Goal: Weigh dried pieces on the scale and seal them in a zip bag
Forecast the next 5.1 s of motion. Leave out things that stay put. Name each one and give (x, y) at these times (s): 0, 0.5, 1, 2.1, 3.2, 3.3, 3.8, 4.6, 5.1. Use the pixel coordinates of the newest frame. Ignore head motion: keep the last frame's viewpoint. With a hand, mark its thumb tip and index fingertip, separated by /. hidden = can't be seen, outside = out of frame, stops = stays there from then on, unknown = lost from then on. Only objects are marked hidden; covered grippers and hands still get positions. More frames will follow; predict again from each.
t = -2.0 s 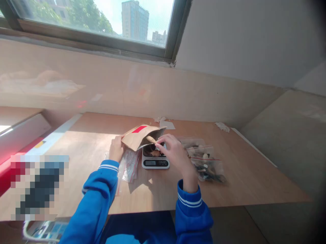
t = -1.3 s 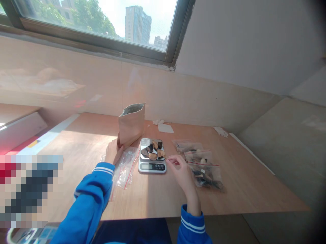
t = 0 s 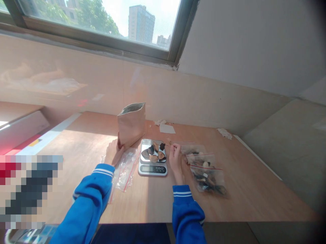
brown paper pouch: (131, 125) (132, 125) (131, 124) (124, 122) stops
small dark dried piece: (162, 146) (167, 148) (170, 149) (171, 152) (170, 145) (168, 143) (161, 146) stops
left hand: (123, 146)/(122, 145) (123, 145)/(122, 145) (122, 145)/(121, 143) (117, 143)/(114, 141) (119, 143)/(111, 134) (119, 143)/(111, 134) (119, 143)/(110, 134) (124, 163)/(121, 160) (121, 170)/(119, 174)
right hand: (173, 147)/(172, 147) (170, 149)/(168, 150) (174, 150)/(169, 148) (171, 153)/(168, 150) (171, 147)/(172, 145) (169, 145)/(170, 143) (173, 145)/(167, 142) (179, 149)/(173, 149) (180, 153)/(173, 154)

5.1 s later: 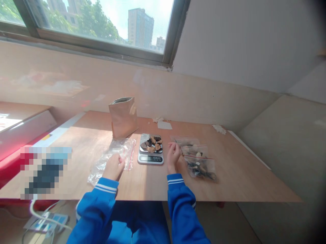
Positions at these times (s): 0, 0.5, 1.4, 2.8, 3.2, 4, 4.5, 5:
clear zip bag with red strip: (121, 153) (121, 153) (129, 141) (129, 143) (133, 138) (136, 142) stops
bunch of tan and brown dried pieces: (158, 146) (158, 146) (158, 146) (155, 139) (141, 138) hidden hidden hidden
left hand: (122, 160)/(121, 163) (116, 169)/(114, 173) (123, 136)/(123, 145) (125, 140)/(126, 148) (132, 143)/(131, 150) stops
right hand: (174, 144)/(169, 146) (158, 161)/(151, 166) (161, 151)/(159, 147) (156, 138)/(156, 136) (140, 140)/(137, 134) (150, 153)/(147, 150) (151, 152)/(148, 149) (148, 134)/(146, 132)

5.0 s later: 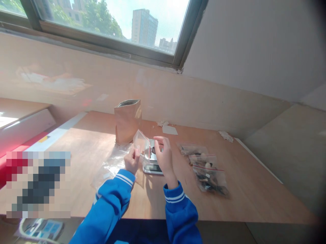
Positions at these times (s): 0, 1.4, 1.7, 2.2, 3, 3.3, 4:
bunch of dark dried pieces: (155, 149) (160, 144) (148, 143) hidden hidden hidden hidden
left hand: (137, 150)/(136, 158) (137, 150)/(136, 158) (137, 150)/(137, 158) (137, 150)/(136, 158) (132, 143)/(134, 152) (137, 144)/(137, 153) (138, 145)/(138, 153)
right hand: (156, 142)/(154, 139) (157, 143)/(157, 140) (145, 142)/(143, 137) (148, 145)/(142, 142) (161, 151)/(158, 149) (160, 148)/(160, 143) (160, 147)/(158, 142)

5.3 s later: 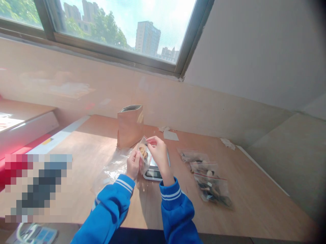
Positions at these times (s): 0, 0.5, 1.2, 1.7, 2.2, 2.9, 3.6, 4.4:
clear zip bag with red strip: (143, 155) (143, 153) (159, 160) (159, 172) (161, 176) stops
left hand: (140, 151)/(139, 159) (138, 150)/(139, 158) (141, 152)/(140, 148) (145, 155)/(151, 164) (151, 158)/(151, 165) (153, 161)/(151, 164) (151, 159)/(151, 160) (152, 162)/(148, 164)
right hand: (150, 143)/(147, 141) (154, 150)/(153, 147) (180, 155)/(170, 154) (179, 159)/(170, 157) (179, 165)/(174, 167) (184, 167)/(177, 169) (185, 168)/(178, 169) (184, 168)/(178, 172)

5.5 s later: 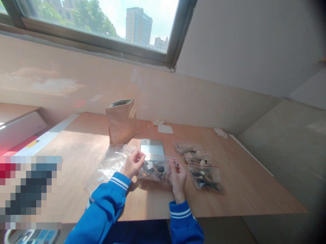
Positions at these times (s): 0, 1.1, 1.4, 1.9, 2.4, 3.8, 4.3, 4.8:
left hand: (146, 156)/(142, 159) (148, 157)/(147, 158) (149, 158)/(147, 159) (153, 161)/(151, 162) (152, 161)/(150, 163) (154, 163)/(151, 164) (155, 165)/(151, 166) (157, 168)/(154, 168)
right hand: (172, 160)/(169, 162) (168, 161)/(167, 165) (169, 161)/(168, 166) (165, 163)/(164, 166) (164, 164)/(163, 165) (161, 166)/(159, 165) (162, 166)/(160, 167) (158, 168)/(158, 169)

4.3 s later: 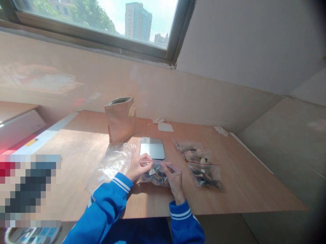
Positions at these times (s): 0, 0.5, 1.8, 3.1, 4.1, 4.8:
clear zip bag with red strip: (156, 174) (156, 174) (155, 174) (155, 175) (156, 169) (179, 151)
left hand: (155, 163)/(152, 164) (157, 166)/(154, 166) (157, 165)/(153, 165) (156, 163)/(152, 165) (139, 149)/(146, 164) (140, 149)/(147, 167)
right hand: (162, 165)/(160, 165) (158, 167)/(158, 167) (159, 165)/(158, 165) (161, 165)/(159, 169) (179, 151)/(168, 164) (185, 142)/(190, 138)

